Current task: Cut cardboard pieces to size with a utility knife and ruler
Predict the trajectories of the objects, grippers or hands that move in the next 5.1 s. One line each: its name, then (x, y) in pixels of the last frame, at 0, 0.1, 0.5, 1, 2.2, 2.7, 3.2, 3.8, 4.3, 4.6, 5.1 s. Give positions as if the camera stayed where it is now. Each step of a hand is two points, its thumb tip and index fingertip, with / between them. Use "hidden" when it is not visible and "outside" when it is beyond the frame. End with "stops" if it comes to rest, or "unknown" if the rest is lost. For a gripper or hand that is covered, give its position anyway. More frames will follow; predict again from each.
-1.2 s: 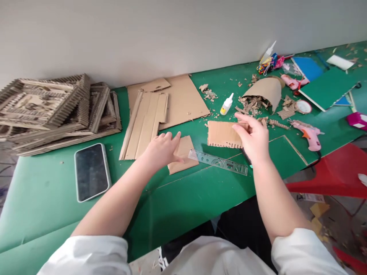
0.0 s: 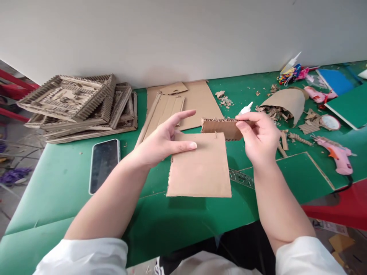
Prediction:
larger square cardboard piece: (200, 166) (199, 165) (202, 166) (204, 165) (204, 163) (203, 162) (201, 158) (202, 154) (202, 155) (200, 155) (180, 147)
small cardboard piece with serrated edge: (222, 128) (219, 129) (212, 131) (207, 132) (204, 132) (205, 130) (204, 129) (204, 131) (205, 129) (207, 126) (225, 142)
left hand: (198, 143)/(194, 112) (199, 143)/(196, 113) (202, 145)/(198, 116) (206, 143)/(193, 112) (205, 137)/(191, 110) (203, 136)/(192, 113) (201, 133)/(196, 128) (200, 134)/(194, 121) (201, 134)/(194, 119) (199, 136)/(191, 113) (189, 136)/(186, 125)
right hand: (239, 120)/(236, 119) (235, 123)/(232, 121) (227, 128)/(224, 125) (223, 129)/(219, 126) (220, 130)/(214, 127) (227, 124)/(214, 124) (214, 132)/(211, 126) (211, 132)/(209, 128) (213, 132)/(209, 127) (219, 126)/(216, 120) (232, 139)/(231, 130)

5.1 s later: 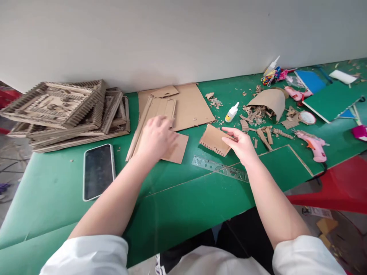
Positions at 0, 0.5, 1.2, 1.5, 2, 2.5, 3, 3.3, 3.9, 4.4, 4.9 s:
small cardboard piece with serrated edge: (216, 141) (219, 153) (218, 163) (222, 166) stops
clear plastic ruler: (221, 169) (230, 179) (230, 170) (231, 172) (231, 171) (231, 169) stops
black and teal utility knife: hidden (242, 145) (242, 145) (249, 154) (245, 166) (241, 175) stops
left hand: (182, 137)/(179, 127) (209, 174)/(219, 169) (202, 161)/(209, 163) (212, 162)/(218, 165) (222, 179)/(220, 160) (224, 183)/(221, 158) (225, 183)/(221, 162) stops
right hand: (222, 137)/(221, 129) (224, 153)/(224, 149) (226, 163)/(226, 156) (245, 159)/(248, 151) (244, 166)/(240, 153) (240, 171)/(232, 157) stops

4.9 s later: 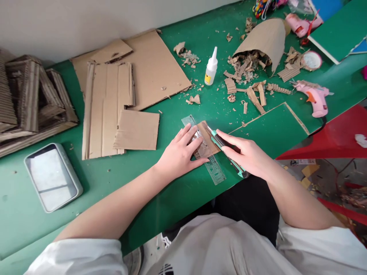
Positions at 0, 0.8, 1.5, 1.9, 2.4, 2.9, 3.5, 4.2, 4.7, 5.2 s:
black and teal utility knife: (227, 151) (222, 152) (225, 164) (235, 187) (242, 174) (218, 152) (223, 164) (231, 184) (238, 190) (217, 150)
right hand: (224, 147)/(216, 130) (216, 142)/(206, 125) (223, 160)/(211, 138) (233, 181)/(221, 156) (240, 169)/(229, 144) (215, 146)/(206, 126) (220, 158)/(212, 138) (233, 188)/(222, 163) (240, 190)/(225, 165) (215, 143)/(206, 124)

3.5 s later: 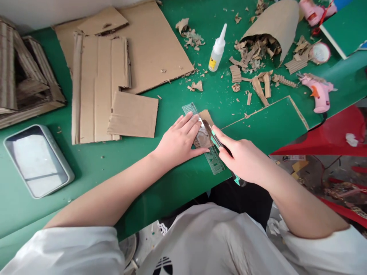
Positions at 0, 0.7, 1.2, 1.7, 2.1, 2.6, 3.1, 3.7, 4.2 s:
black and teal utility knife: (224, 154) (231, 174) (238, 180) (219, 141) (221, 142) (222, 152) (228, 168) (235, 181) (228, 154)
right hand: (222, 148)/(214, 127) (232, 178)/(223, 153) (239, 180)/(226, 155) (217, 132)/(208, 113) (215, 133)/(206, 113) (219, 144)/(210, 123) (228, 164)/(217, 140) (236, 180)/(224, 156) (227, 148)/(217, 124)

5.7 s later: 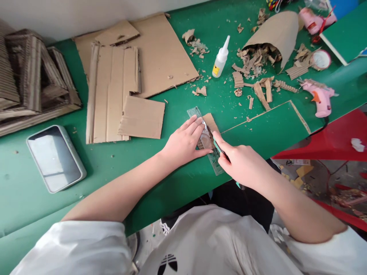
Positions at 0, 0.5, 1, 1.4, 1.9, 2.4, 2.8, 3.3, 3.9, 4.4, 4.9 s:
black and teal utility knife: (225, 159) (232, 171) (234, 177) (235, 179) (234, 178) (251, 176) (228, 141) (232, 140) (236, 143) (239, 159) (243, 179)
right hand: (224, 155)/(215, 133) (231, 167)/(220, 144) (234, 175)/(224, 151) (236, 177)/(225, 154) (238, 180)/(226, 157) (248, 168)/(235, 143) (223, 129)/(212, 115) (217, 127)/(209, 118) (221, 133)/(213, 126) (228, 147)/(215, 130) (238, 171)/(223, 149)

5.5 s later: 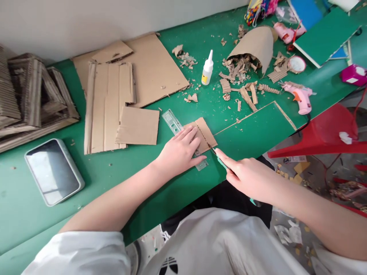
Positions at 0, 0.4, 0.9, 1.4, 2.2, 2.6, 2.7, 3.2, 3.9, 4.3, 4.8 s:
clear plastic ruler: (185, 140) (184, 142) (184, 142) (180, 142) (179, 143) (179, 144) (179, 144) (179, 145) (180, 141) stops
black and teal utility knife: (235, 176) (230, 174) (241, 186) (292, 123) (217, 140) (213, 143) (214, 143) (220, 147) (219, 144) stops
left hand: (204, 155)/(200, 141) (206, 153)/(200, 139) (206, 154)/(200, 137) (203, 146)/(197, 132) (203, 145)/(197, 133) (204, 144)/(198, 131) (203, 144)/(198, 130) (204, 146)/(198, 132) (129, 154)/(105, 177) (93, 167)/(78, 190) (95, 168)/(86, 183)
right hand: (231, 170)/(217, 150) (233, 178)/(219, 156) (238, 179)/(224, 157) (260, 121)/(243, 105) (205, 135)/(200, 125) (204, 136)/(197, 128) (205, 137)/(197, 129) (210, 139)/(200, 132) (207, 139)/(198, 130) (205, 138)/(198, 129) (203, 139)/(197, 129)

